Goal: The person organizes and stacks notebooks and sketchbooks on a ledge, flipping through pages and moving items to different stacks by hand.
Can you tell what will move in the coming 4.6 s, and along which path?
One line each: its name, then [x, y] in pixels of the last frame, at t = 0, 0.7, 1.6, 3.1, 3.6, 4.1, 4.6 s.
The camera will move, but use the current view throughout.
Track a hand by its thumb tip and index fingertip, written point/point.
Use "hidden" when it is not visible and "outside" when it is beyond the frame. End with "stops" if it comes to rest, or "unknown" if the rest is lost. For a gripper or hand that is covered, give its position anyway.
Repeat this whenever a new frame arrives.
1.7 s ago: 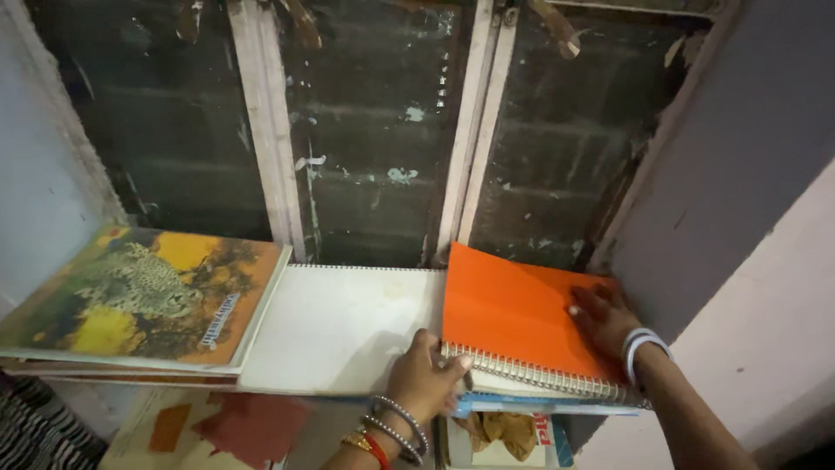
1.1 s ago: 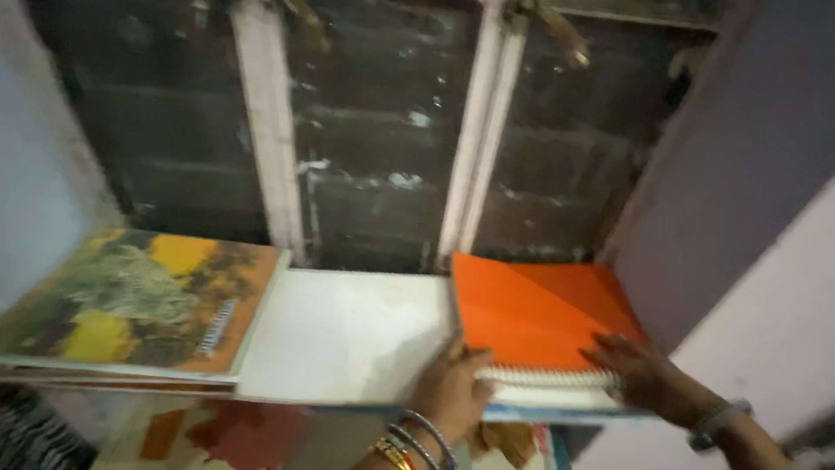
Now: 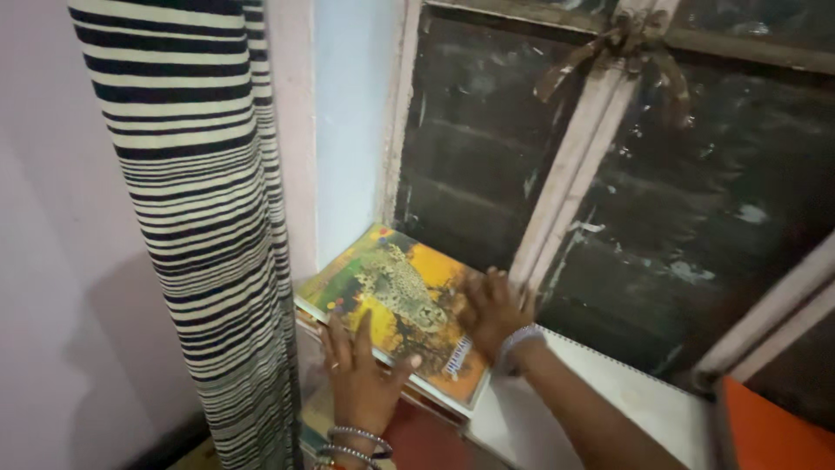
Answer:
left hand: [415, 357]/[372, 310] [413, 356]/[332, 309] [394, 357]/[316, 317] [406, 362]/[375, 319] [412, 357]/[377, 320] [418, 352]/[394, 299] [434, 345]/[401, 289]
right hand: [457, 318]/[464, 280] [379, 273]/[382, 252] [348, 335]/[334, 314] [466, 294]/[457, 291] [447, 295]/[439, 292] [449, 303]/[440, 299] [460, 331]/[439, 304]

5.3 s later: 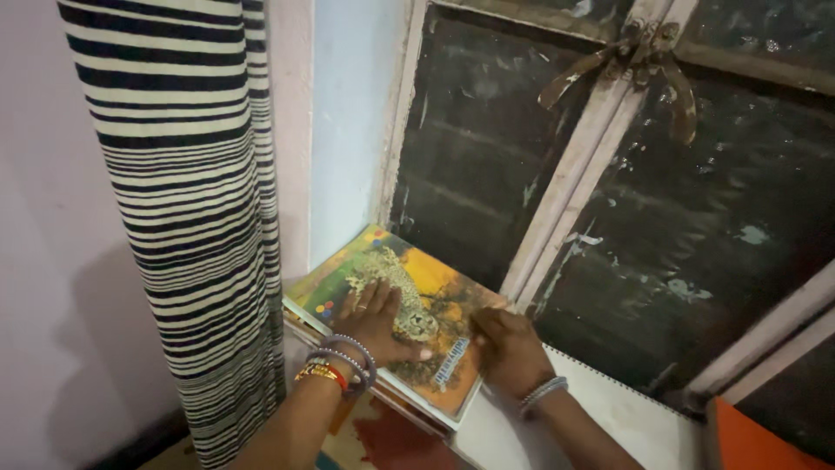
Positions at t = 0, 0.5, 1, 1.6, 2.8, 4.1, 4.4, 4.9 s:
left hand: [428, 358]/[394, 287] [428, 358]/[394, 287] [428, 357]/[395, 288] [387, 281]/[380, 276] [411, 368]/[416, 302] [411, 371]/[414, 299] [413, 369]/[414, 298] [385, 263]/[385, 263]
right hand: [489, 332]/[479, 312] [512, 332]/[505, 309] [510, 331]/[498, 310] [444, 380]/[431, 342] [474, 334]/[471, 329] [452, 316]/[447, 310] [443, 314]/[438, 310] [424, 339]/[430, 304]

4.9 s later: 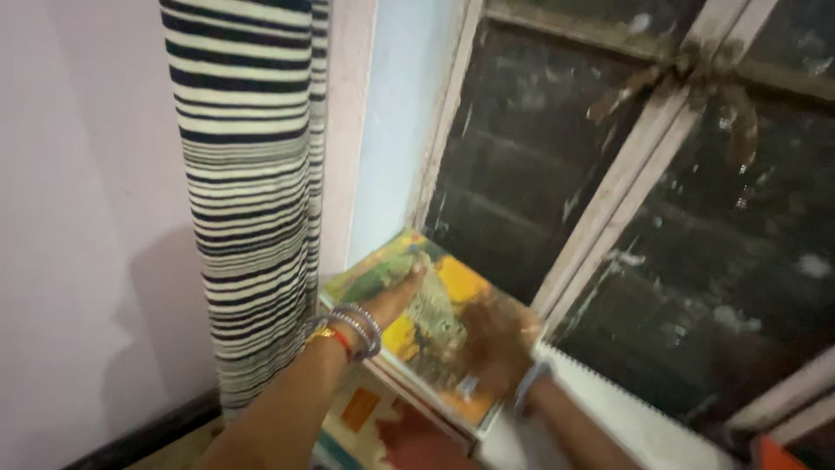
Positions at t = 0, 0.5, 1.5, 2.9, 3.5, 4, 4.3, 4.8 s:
leopard cover notebook: [431, 324] [431, 324] [422, 342] [409, 311] [439, 347] [425, 344] [415, 337] [402, 343]
left hand: [420, 272]/[418, 272] [493, 337]/[484, 330] [284, 374]/[266, 372] [390, 350]/[363, 307] [411, 402]/[430, 376] [402, 386]/[396, 355] [398, 372]/[381, 345] [393, 366]/[360, 335]
right hand: [454, 351]/[461, 317] [513, 322]/[503, 316] [524, 328]/[525, 306] [499, 298]/[507, 302] [561, 390]/[550, 362] [483, 346]/[495, 316] [435, 331]/[429, 298] [379, 296]/[375, 275]

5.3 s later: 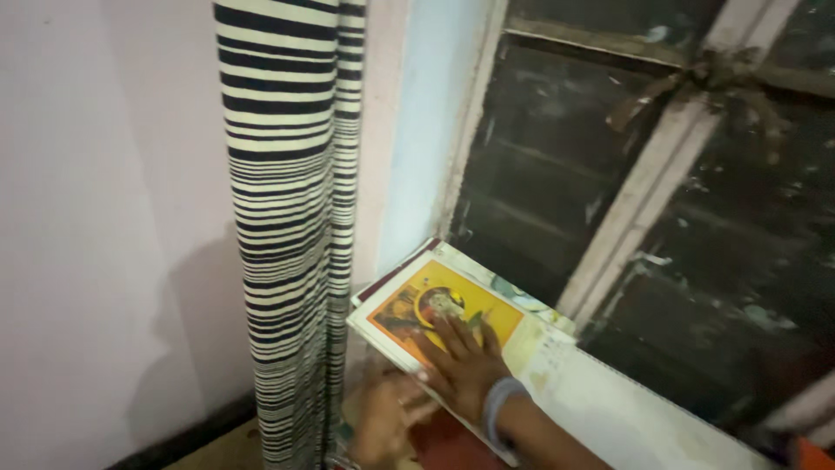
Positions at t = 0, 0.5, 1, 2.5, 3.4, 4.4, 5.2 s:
leopard cover notebook: [446, 339] [587, 420] outside hidden hidden outside outside
compass cover notebook: [483, 281] [483, 281] [483, 281] [483, 281] [483, 281] [464, 340] [463, 326]
left hand: [411, 376]/[393, 346] [451, 338]/[461, 329] outside [482, 399]/[426, 322] [347, 336]/[323, 319] [380, 334]/[362, 320] [422, 354]/[426, 312]
right hand: [420, 384]/[413, 340] [616, 455]/[599, 413] outside [444, 292]/[459, 266] [365, 331]/[369, 286] outside/[388, 457] [519, 353]/[512, 340]

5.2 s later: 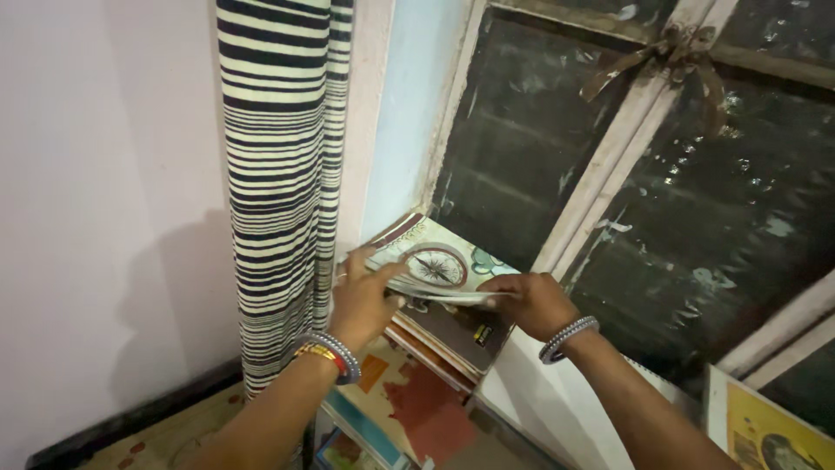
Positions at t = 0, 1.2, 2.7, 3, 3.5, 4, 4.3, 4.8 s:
compass cover notebook: [437, 272] [487, 287] [450, 299] [459, 309] [467, 313] [467, 324] [487, 324] outside
left hand: [400, 303]/[405, 265] [438, 280]/[463, 271] [401, 287]/[383, 260] [402, 293]/[382, 267] [403, 297]/[400, 279] [419, 307]/[402, 281] [416, 302]/[405, 289] [549, 311]/[562, 313]
right hand: [490, 303]/[484, 292] [567, 345]/[564, 298] [396, 260]/[395, 238] [399, 283]/[397, 259] [448, 310]/[461, 281] [467, 401]/[475, 352] [494, 435]/[513, 364] outside/[735, 444]

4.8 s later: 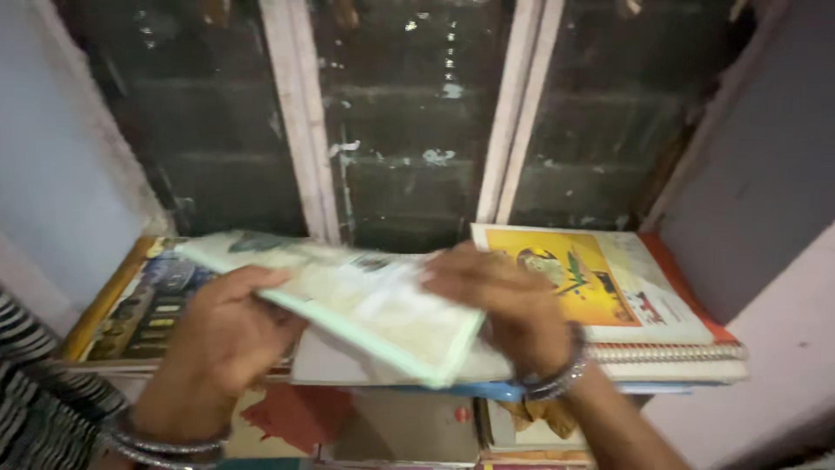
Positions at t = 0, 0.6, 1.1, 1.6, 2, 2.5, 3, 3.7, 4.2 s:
compass cover notebook: [359, 298] [590, 281] [248, 205] stops
left hand: [278, 267]/[300, 259] [583, 333]/[585, 359] [294, 286]/[273, 261] [238, 322]/[165, 303] [194, 304]/[143, 290] [111, 304]/[88, 288] [35, 338]/[60, 319] [222, 309]/[213, 287] [243, 378]/[220, 295]
right hand: [469, 292]/[433, 288] [733, 323]/[720, 303] [385, 283]/[365, 255] [246, 265]/[257, 233] [217, 258]/[220, 228] [107, 289]/[123, 249] [161, 396]/[92, 364] [261, 276]/[263, 272] [272, 247]/[302, 250]

